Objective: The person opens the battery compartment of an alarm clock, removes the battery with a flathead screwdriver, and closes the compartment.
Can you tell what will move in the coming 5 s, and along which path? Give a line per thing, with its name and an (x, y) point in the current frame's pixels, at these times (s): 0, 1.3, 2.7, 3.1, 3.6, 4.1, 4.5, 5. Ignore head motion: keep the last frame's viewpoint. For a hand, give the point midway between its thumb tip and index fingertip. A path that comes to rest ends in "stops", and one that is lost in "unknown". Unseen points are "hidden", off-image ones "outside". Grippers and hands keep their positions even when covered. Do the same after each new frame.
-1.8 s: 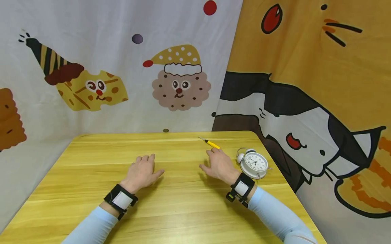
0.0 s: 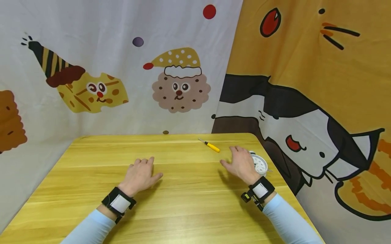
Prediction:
white twin-bell alarm clock: (255, 166) (255, 166) (255, 166) (253, 166) (251, 165) (245, 164) (236, 163) (222, 161)
right hand: (228, 154) (246, 157) (253, 163) (252, 165) (250, 165) (244, 162) (233, 160) (220, 160)

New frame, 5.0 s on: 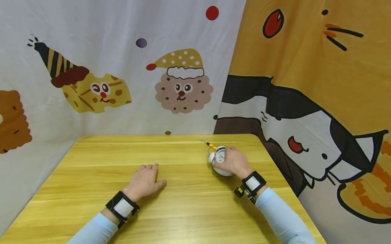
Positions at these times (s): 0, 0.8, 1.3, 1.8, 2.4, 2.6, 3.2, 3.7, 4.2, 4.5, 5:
white twin-bell alarm clock: (224, 162) (205, 162) (196, 163) (193, 164) (192, 164) (192, 164) (193, 165) (190, 167) stops
left hand: (162, 175) (165, 174) (170, 176) (173, 176) (178, 173) (179, 173) (184, 173) (185, 177) (184, 175) stops
right hand: (222, 160) (203, 162) (193, 163) (191, 164) (191, 163) (191, 164) (193, 166) (193, 168) (192, 170) (198, 170) (199, 170)

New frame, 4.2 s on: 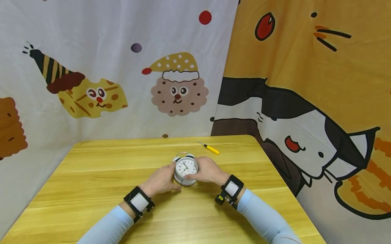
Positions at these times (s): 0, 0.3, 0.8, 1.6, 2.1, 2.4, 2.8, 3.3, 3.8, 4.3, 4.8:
white twin-bell alarm clock: (186, 170) (186, 171) (186, 171) (184, 173) (184, 173) (183, 173) (184, 172) (184, 170) (184, 166) (184, 163) (184, 162)
left hand: (181, 178) (182, 176) (182, 176) (182, 176) (181, 173) (180, 171) (180, 171) (180, 171) (180, 169) (180, 165) (180, 162)
right hand: (189, 172) (195, 172) (196, 172) (195, 174) (193, 176) (192, 174) (192, 173) (192, 168) (191, 164) (193, 164) (192, 161)

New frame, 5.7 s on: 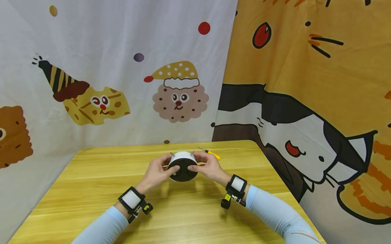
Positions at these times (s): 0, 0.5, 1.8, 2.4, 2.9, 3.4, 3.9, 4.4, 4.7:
white twin-bell alarm clock: (183, 167) (182, 168) (180, 172) (180, 174) (180, 176) (179, 178) stops
left hand: (180, 163) (179, 163) (179, 164) (178, 169) (178, 170) (176, 174) (176, 174) (177, 175) (178, 177)
right hand: (191, 163) (189, 161) (188, 164) (188, 166) (188, 168) (187, 171) stops

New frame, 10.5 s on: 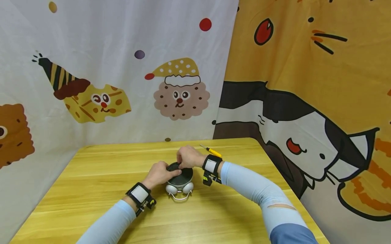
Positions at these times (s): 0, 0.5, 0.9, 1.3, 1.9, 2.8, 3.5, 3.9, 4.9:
black battery cover: (175, 165) (174, 166) (174, 166) (177, 164) (182, 162) (195, 158) (207, 158) (211, 158) (220, 164)
right hand: (180, 166) (179, 167) (179, 167) (180, 164) (184, 162) (197, 159) (209, 157) (214, 158) (223, 163)

